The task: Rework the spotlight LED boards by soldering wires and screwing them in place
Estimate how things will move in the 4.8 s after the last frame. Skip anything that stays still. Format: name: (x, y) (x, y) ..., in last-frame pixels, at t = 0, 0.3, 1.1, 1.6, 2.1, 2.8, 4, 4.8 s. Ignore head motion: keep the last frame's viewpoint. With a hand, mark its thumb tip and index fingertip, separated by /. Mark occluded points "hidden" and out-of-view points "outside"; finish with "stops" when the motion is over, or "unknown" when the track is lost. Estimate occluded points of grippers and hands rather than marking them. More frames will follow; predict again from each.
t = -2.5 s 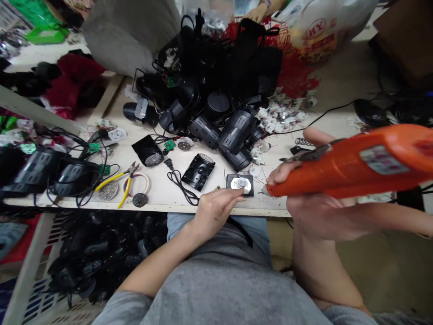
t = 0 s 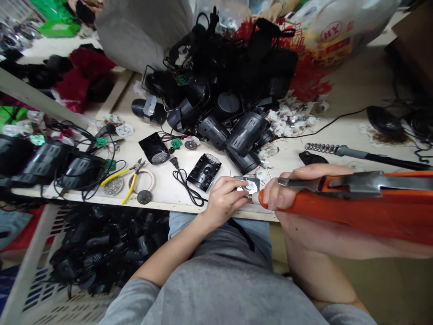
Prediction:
orange electric screwdriver: hidden (344, 191) (305, 166) (333, 161) (356, 136) (388, 109) stops
dark rectangular plate with LED board: (248, 188) (247, 190) (250, 192) (247, 190) (249, 191) (242, 194) (236, 191) (240, 193)
white round LED disc: (262, 174) (262, 174) (262, 174) (262, 174) (262, 174) (280, 165) (236, 185) (239, 189)
left hand: (250, 197)/(249, 195) (252, 197)/(252, 184) (249, 189)/(248, 183) (257, 195)/(248, 172) (250, 192)/(252, 185) (246, 195)/(245, 189) (236, 183)/(233, 175) (230, 193)/(226, 186)

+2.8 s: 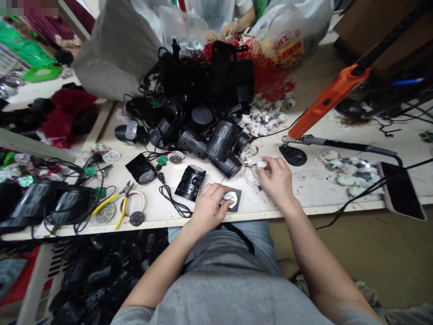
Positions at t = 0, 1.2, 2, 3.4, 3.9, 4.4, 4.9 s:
white round LED disc: (261, 163) (220, 191) (223, 194) (225, 195) (229, 194) stops
left hand: (233, 199)/(231, 193) (218, 189)/(217, 182) (215, 200)/(212, 193) (216, 196)/(215, 186) (198, 198)/(205, 201) (227, 200)/(221, 203) (232, 205)/(229, 206)
right hand: (258, 167)/(259, 160) (229, 201)/(227, 181) (229, 201)/(225, 189) (229, 202)/(228, 189) (233, 199)/(233, 190) (233, 199)/(231, 189) (296, 153)/(312, 150)

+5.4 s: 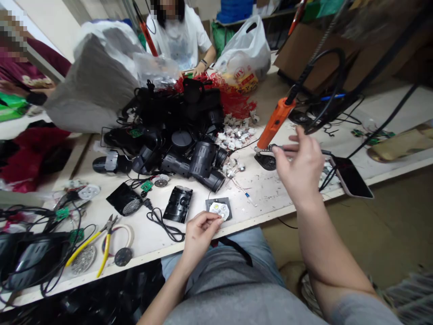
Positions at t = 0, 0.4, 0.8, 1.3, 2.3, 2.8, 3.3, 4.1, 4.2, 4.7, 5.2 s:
orange electric screwdriver: (275, 124) (266, 129) (256, 125) (260, 145) stops
black and grey soldering iron: (288, 148) (288, 148) (288, 148) (288, 148) (309, 166) (302, 171) (254, 266) (208, 248) (208, 248) (216, 253) (281, 247)
left hand: (222, 220)/(220, 222) (220, 222)/(218, 224) (221, 222)/(219, 224) (222, 222)/(221, 223) (220, 220)/(219, 221) (219, 220)/(216, 218) (217, 221)/(217, 222) (214, 222)/(219, 222) stops
right hand: (270, 151)/(284, 134) (252, 137)/(268, 127) (245, 133)/(258, 127) (259, 167)/(266, 158) (290, 173)/(313, 160) (292, 155)/(294, 151) (269, 221)/(265, 207) (221, 220)/(217, 215) (221, 220)/(218, 215) (229, 223)/(225, 216) (279, 209)/(279, 200)

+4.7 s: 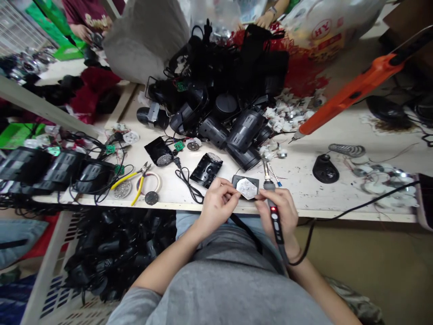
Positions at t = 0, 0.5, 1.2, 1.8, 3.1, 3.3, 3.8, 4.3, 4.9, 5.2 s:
black and grey soldering iron: (274, 214) (363, 233) (383, 217) (389, 219) (357, 245) (349, 251) (319, 274) (311, 265) (309, 260) (298, 258)
right hand: (258, 199)/(258, 190) (322, 204)/(326, 194) (343, 191)/(341, 186) (350, 193)/(347, 189) unknown

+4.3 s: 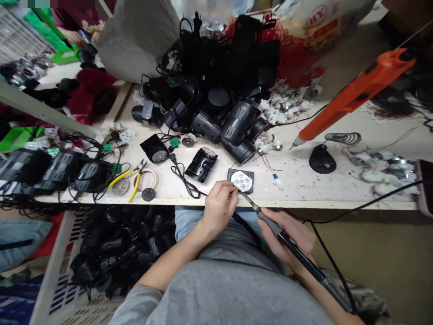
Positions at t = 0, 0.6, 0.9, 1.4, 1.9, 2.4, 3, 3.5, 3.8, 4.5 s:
black and grey soldering iron: (292, 246) (290, 246) (281, 244) (281, 244) (278, 244) (275, 243) (273, 246) (282, 251) (283, 251) (286, 251)
right hand: (261, 218)/(260, 211) (261, 219)/(261, 208) (257, 217)/(256, 209) (255, 214)/(256, 208) (253, 215)/(254, 207) (252, 215)/(252, 207) (253, 219)/(250, 209) (258, 221)/(256, 213) (259, 222)/(258, 216) (259, 220)/(260, 215)

